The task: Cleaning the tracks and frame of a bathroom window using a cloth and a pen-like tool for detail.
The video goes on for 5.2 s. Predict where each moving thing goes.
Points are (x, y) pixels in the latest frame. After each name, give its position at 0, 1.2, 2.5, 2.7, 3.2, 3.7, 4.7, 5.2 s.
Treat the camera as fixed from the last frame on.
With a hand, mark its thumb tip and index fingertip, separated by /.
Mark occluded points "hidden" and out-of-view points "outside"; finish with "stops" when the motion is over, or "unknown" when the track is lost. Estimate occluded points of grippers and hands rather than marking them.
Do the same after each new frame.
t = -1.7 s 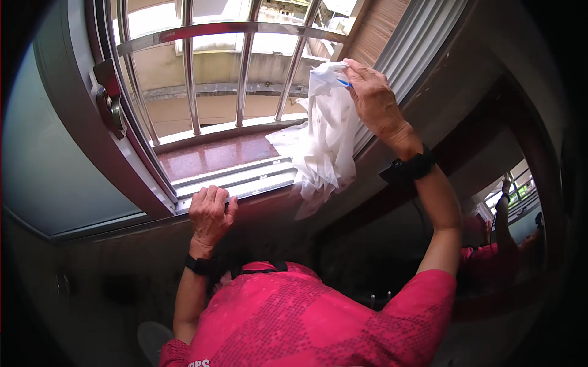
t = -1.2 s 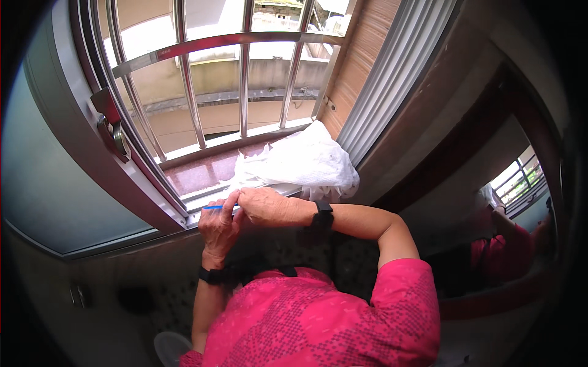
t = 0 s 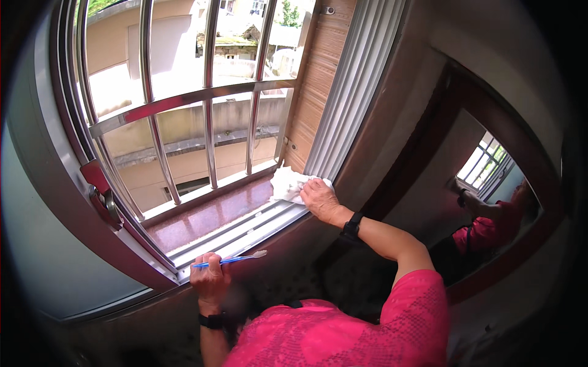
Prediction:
white cloth: (292, 185) (326, 53) (189, 11) outside outside outside (319, 21) outside
blue toothbrush: (230, 261) (227, 270) (229, 269) (224, 271) stops
right hand: (307, 196)/(306, 188) (348, 76)/(350, 60) outside outside outside outside outside outside

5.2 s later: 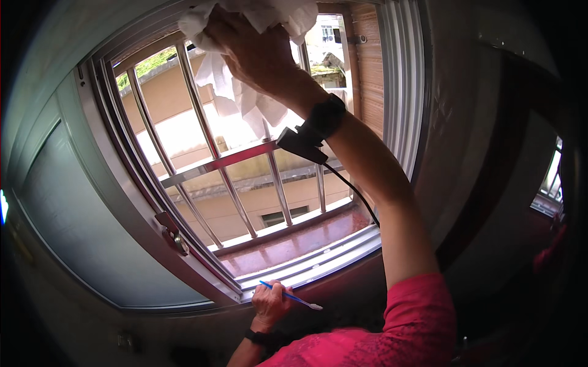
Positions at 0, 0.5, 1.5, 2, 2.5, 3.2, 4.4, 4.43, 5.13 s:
white cloth: (241, 64) (311, 31) (212, 77) (228, 121) (208, 101) (295, 240) stops
right hand: (226, 37)/(218, 18) (268, 29)/(258, 11) outside/(220, 5) (225, 66)/(230, 62) outside/(215, 4) (233, 40)/(230, 30) (211, 8)/outside (210, 8)/outside (217, 2)/(209, 6)

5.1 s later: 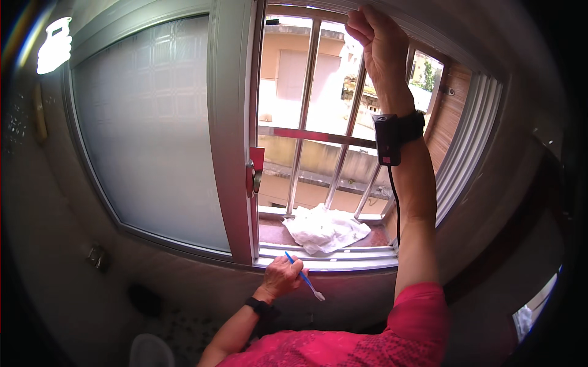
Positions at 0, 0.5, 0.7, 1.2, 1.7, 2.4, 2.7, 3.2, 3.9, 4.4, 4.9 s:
blue toothbrush: (304, 276) (304, 276) (303, 276) (304, 276) (305, 276) (304, 275) (305, 275) (304, 276) (303, 277) (303, 275) (317, 262)
left hand: (307, 270)/(296, 270) (307, 269)/(296, 269) (306, 270)/(295, 270) (305, 269)/(296, 268) (305, 269)/(296, 266) (304, 268)/(296, 267) (305, 267)/(296, 269) (305, 269)/(295, 268) (306, 270)/(295, 270) (306, 269)/(295, 267) (311, 262)/(307, 261)
right hand: (367, 9)/(357, 7) (364, 10)/(356, 16) (359, 14)/(350, 34) (365, 6)/(357, 12) (362, 6)/(354, 10) (367, 19)/(354, 24) (364, 5)/(359, 11) (364, 18)/(357, 17) (367, 10)/(359, 7) (322, 145)/(313, 159) (314, 275)/(314, 258)

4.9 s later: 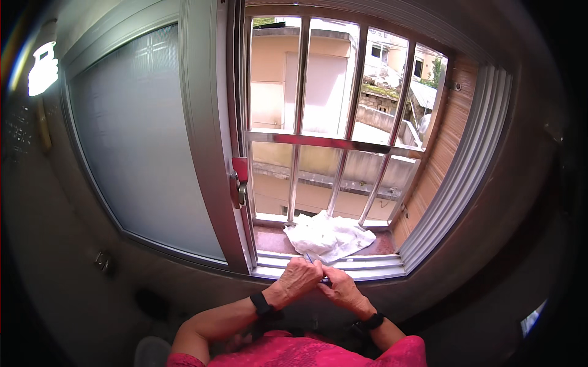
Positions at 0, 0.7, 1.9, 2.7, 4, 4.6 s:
blue toothbrush: (320, 272) (346, 253) (343, 256) stops
left hand: (314, 272)/(310, 271) (342, 10)/outside (359, 11)/outside (364, 20)/(365, 24) outside outside
right hand: (316, 285)/(317, 268) (346, 260)/(346, 257) stops

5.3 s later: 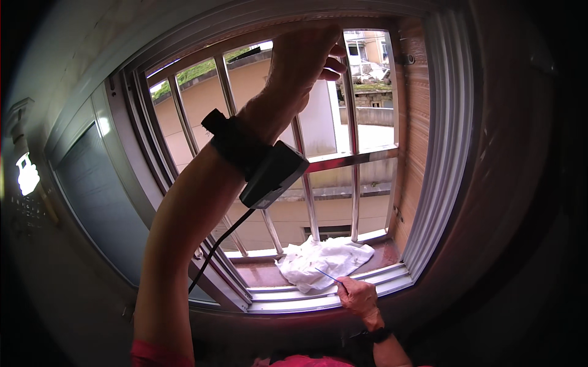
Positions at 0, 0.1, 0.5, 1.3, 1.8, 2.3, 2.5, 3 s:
left hand: (335, 31)/(335, 42) (341, 11)/(343, 19) (343, 22)/(345, 22) (383, 27)/(396, 6) (375, 6)/(377, 7) outside (381, 3)/(381, 4) outside

